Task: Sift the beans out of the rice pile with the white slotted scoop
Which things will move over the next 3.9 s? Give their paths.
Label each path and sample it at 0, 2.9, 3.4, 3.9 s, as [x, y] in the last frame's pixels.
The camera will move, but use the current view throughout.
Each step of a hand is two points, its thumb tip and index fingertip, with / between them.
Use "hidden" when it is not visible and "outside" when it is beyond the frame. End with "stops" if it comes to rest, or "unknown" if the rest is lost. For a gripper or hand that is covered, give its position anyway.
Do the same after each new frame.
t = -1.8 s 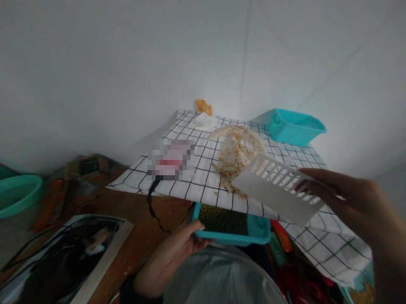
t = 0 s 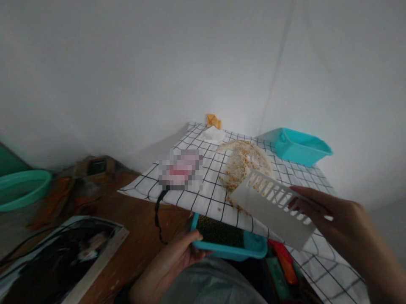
white slotted scoop: [274, 208] hidden [288, 225] [288, 225]

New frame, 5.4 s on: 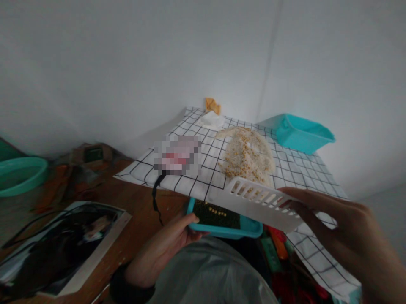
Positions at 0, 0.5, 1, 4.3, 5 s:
white slotted scoop: [255, 203] [302, 188] [303, 201] [308, 220] [308, 219]
teal tray of beans: hidden [231, 225] [240, 231] stops
right hand: [298, 204]/[277, 194] [337, 191]/[330, 183] [337, 203]/[325, 192] [350, 221]/[333, 208] [347, 222]/[331, 208]

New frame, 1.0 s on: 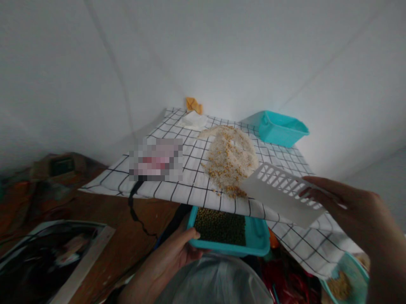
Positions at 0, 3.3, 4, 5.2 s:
white slotted scoop: [284, 193] [289, 211] [289, 210] [287, 198]
right hand: [312, 191]/[303, 183] [324, 207]/[309, 197] [321, 208]/[308, 197] [317, 198]/[308, 186]

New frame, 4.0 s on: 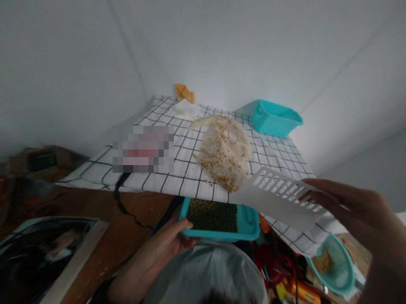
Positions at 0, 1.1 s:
white slotted scoop: [280, 198] [278, 188]
right hand: [311, 196]/[298, 186] [308, 186]/[299, 176]

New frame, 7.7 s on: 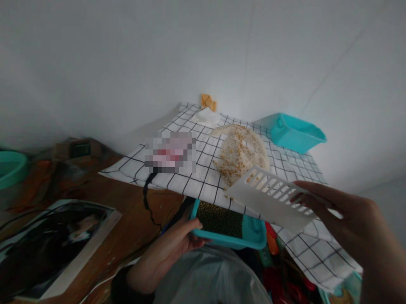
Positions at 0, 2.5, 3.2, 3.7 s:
white slotted scoop: [271, 199] [268, 178] [299, 194] [298, 206]
right hand: [305, 197]/[291, 187] [296, 178]/[286, 170] [334, 201]/[323, 190] [340, 211]/[324, 199]

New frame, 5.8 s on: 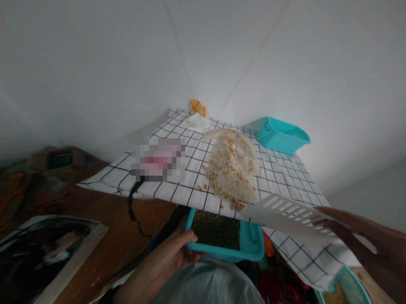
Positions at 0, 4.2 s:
teal tray of beans: [224, 234] [222, 253]
left hand: [203, 236]/[196, 231] [196, 262]/[196, 261]

